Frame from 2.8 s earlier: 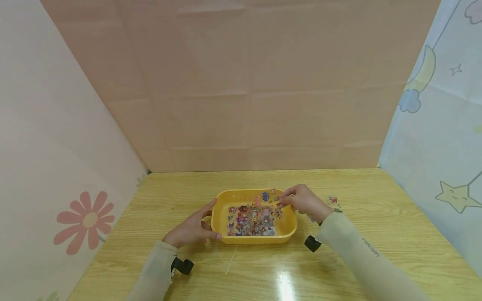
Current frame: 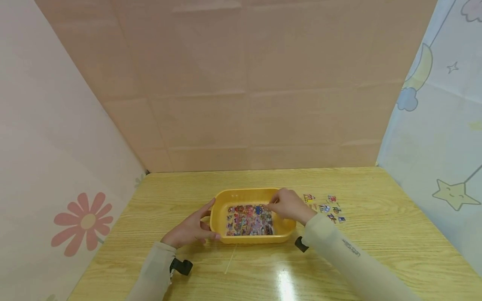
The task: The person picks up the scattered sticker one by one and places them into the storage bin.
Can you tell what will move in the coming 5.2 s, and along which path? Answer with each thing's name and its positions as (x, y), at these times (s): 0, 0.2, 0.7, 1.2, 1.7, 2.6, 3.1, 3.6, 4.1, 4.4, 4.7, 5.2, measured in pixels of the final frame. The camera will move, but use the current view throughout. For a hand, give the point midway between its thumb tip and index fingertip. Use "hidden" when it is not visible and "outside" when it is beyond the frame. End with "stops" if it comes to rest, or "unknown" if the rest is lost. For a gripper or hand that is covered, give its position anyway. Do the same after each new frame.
clear sticker sheet with colorful letters: (324, 208) (324, 208) (324, 208) (324, 208) (323, 208) (323, 208) (322, 208) (322, 206) (320, 199) (317, 194) (314, 192) (304, 192)
right hand: (273, 209) (284, 199) (320, 195) (336, 204) (335, 205) (343, 206) (345, 206) (345, 203) (343, 198) (340, 194) (337, 192) (327, 191)

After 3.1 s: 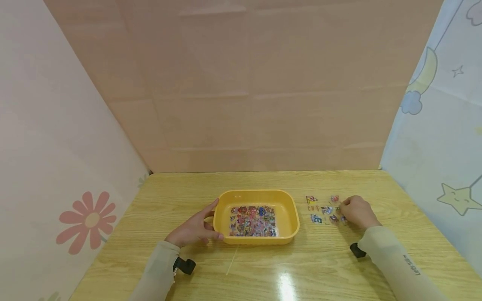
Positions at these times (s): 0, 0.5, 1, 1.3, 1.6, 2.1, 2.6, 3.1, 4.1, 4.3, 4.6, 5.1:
clear sticker sheet with colorful letters: (326, 210) (325, 207) (324, 200) (321, 195) (318, 194) (308, 194) (299, 196) (289, 200) (264, 211) (261, 213) (259, 216) (258, 217)
right hand: (349, 209) (348, 206) (347, 200) (344, 196) (340, 194) (331, 193) (321, 195) (311, 195) (285, 203) (280, 205) (277, 206) (278, 210)

